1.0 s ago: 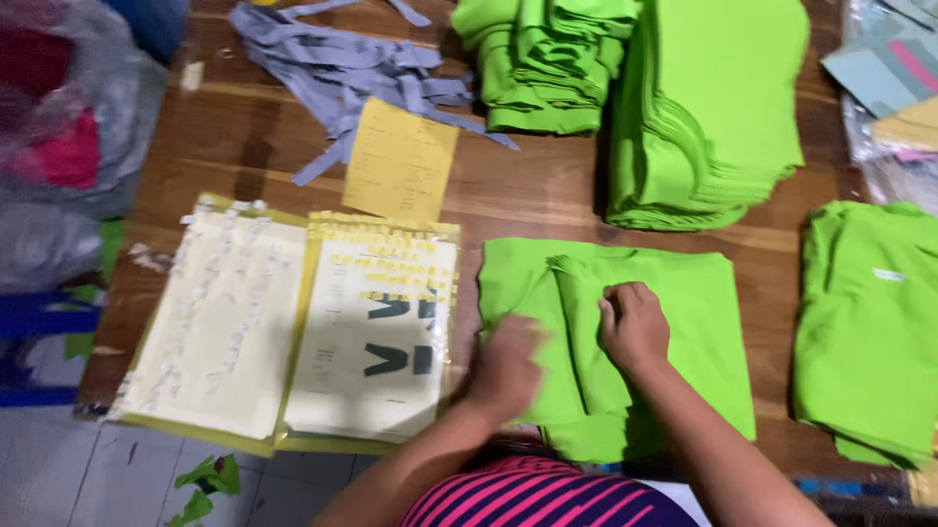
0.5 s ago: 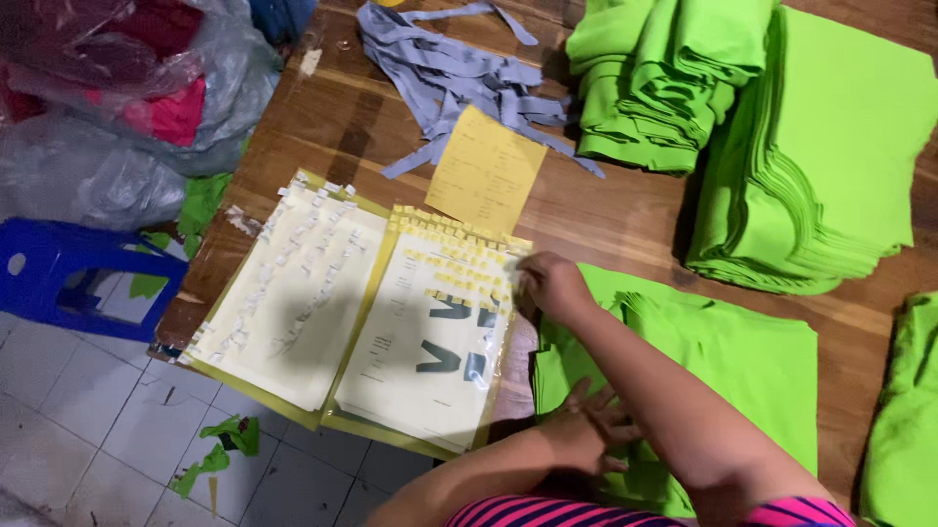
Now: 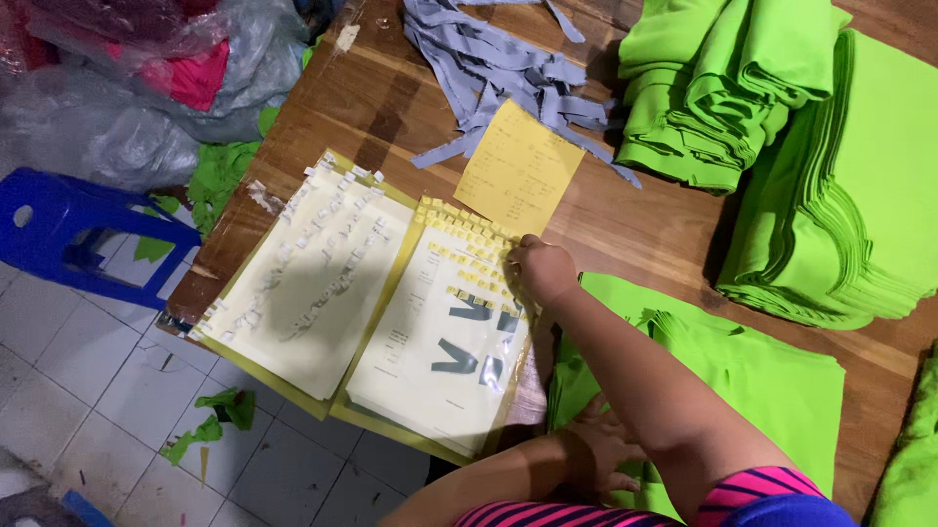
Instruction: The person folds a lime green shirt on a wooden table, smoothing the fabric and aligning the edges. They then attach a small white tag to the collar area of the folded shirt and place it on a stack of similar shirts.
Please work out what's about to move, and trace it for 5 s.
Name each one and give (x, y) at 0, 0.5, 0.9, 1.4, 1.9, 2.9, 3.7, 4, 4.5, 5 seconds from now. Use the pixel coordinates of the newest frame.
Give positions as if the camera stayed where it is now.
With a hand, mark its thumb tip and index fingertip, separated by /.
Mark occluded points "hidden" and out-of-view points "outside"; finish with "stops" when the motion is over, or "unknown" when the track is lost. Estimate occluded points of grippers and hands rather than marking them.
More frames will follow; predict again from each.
lime green shirt fabric pieces: (703, 403) (707, 409) (710, 425) (708, 422) (705, 422) (704, 421) (698, 394) (701, 404) (705, 419) (712, 423)
left hand: (639, 496)/(663, 465) (639, 496)/(671, 456) (636, 503)/(654, 468) (605, 509)/(615, 472) (607, 510)/(635, 471) (677, 515)/(700, 467) (628, 510)/(674, 447) (628, 503)/(682, 457) (646, 505)/(641, 473) (648, 497)/(658, 475)
right hand: (518, 275)/(516, 273) (556, 290)/(548, 289) (623, 389)/(623, 393) (586, 376)/(569, 355) (577, 378)/(561, 362) (703, 357)/(690, 342) (500, 273)/(501, 269) (548, 290)/(531, 291) (611, 387)/(614, 386) (578, 382)/(571, 375)

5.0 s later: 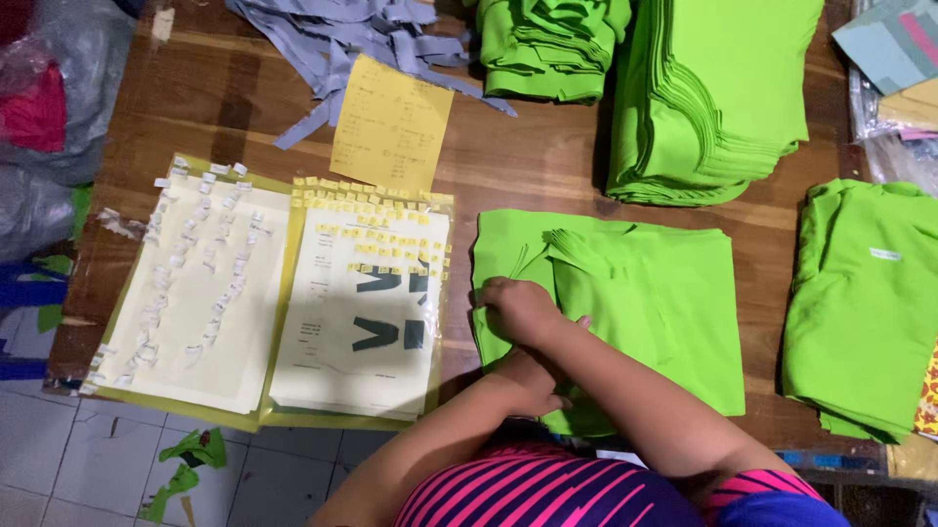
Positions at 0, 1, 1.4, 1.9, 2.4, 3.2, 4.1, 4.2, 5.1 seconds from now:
lime green shirt fabric pieces: (611, 318) (610, 320) (611, 320) (611, 320) (609, 321) (606, 318) (598, 293) (597, 296) (612, 324)
left hand: (569, 401)/(575, 379) (491, 330)/(490, 308) (503, 338)/(504, 330) (500, 336)/(499, 334) (487, 339)/(489, 324) (485, 337)/(490, 316) (481, 345)/(492, 318) (480, 340)/(490, 323) (481, 339)/(489, 315)
right hand: (490, 318)/(482, 313) (508, 321)/(514, 320) (520, 325)/(519, 321) (521, 336)/(519, 328) (565, 341)/(560, 329) (549, 259)/(541, 246) (394, 226)/(391, 227) (413, 235)/(397, 232) (526, 312)/(531, 299)

